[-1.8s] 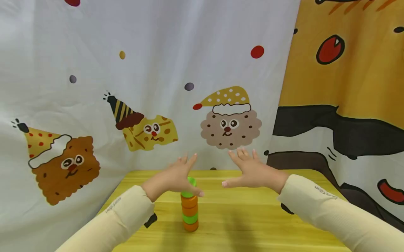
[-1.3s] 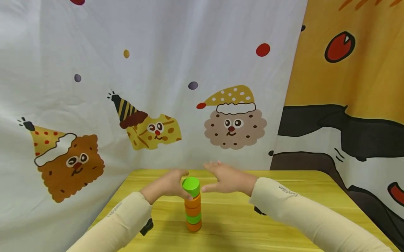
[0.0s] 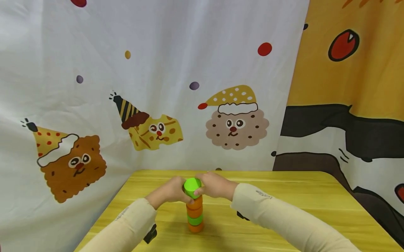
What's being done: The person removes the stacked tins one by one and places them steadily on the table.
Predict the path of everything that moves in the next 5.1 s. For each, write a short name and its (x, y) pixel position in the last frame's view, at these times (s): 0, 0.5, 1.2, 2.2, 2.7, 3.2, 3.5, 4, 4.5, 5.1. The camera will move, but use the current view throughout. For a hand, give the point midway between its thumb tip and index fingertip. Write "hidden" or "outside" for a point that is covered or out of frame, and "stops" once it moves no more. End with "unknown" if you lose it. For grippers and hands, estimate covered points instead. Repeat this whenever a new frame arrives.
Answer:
green round tin: (193, 187) (193, 187) (206, 180) (215, 206) (218, 215) (218, 219) stops
right hand: (195, 192) (196, 191) (208, 183) (217, 208) (220, 216) (219, 221) (219, 222) (219, 221) (211, 201) (197, 193)

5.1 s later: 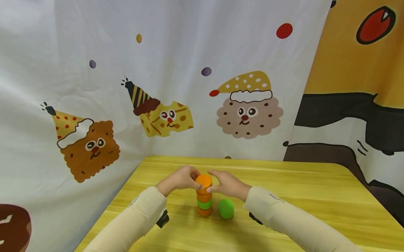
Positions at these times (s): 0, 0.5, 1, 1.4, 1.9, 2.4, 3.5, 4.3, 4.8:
orange round tin: (204, 183) (204, 183) (204, 183) (205, 181) (207, 178) (217, 180) (244, 197) (246, 207) (245, 207)
left hand: (203, 185) (202, 194) stops

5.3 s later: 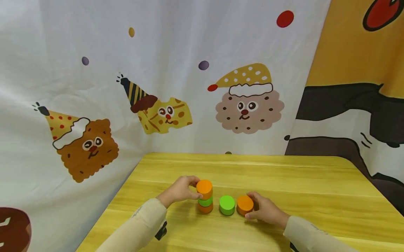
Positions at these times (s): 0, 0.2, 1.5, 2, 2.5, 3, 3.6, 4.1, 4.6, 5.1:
orange round tin: (204, 189) (204, 189) (203, 189) (204, 189) (204, 189) (204, 184) (211, 184) (231, 187) (250, 188) (261, 193)
right hand: (246, 205) (244, 198) (207, 187) (205, 188) (205, 188) (206, 183) (213, 183) (233, 185) (252, 188) (263, 192)

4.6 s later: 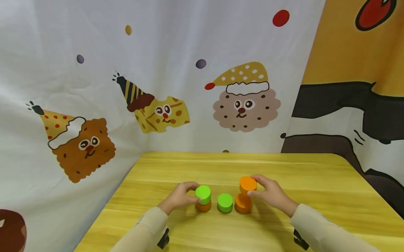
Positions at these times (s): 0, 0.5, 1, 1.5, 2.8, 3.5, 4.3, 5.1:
orange round tin: (248, 185) (259, 190) (262, 196) (266, 203) stops
right hand: (250, 185) (261, 189) (263, 197) (264, 203) (245, 181) (214, 188) (203, 193) (203, 193)

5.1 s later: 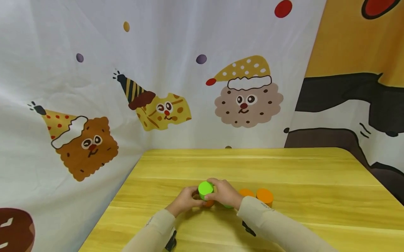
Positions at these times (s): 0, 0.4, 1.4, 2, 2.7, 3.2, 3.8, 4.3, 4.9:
green round tin: (206, 190) (206, 190) (211, 184) (224, 186) (243, 188) (257, 188) (273, 189) (284, 191) (284, 197)
right hand: (206, 190) (205, 190) (211, 183) (225, 185) (244, 186) (258, 187) (275, 188) (286, 189) (286, 196)

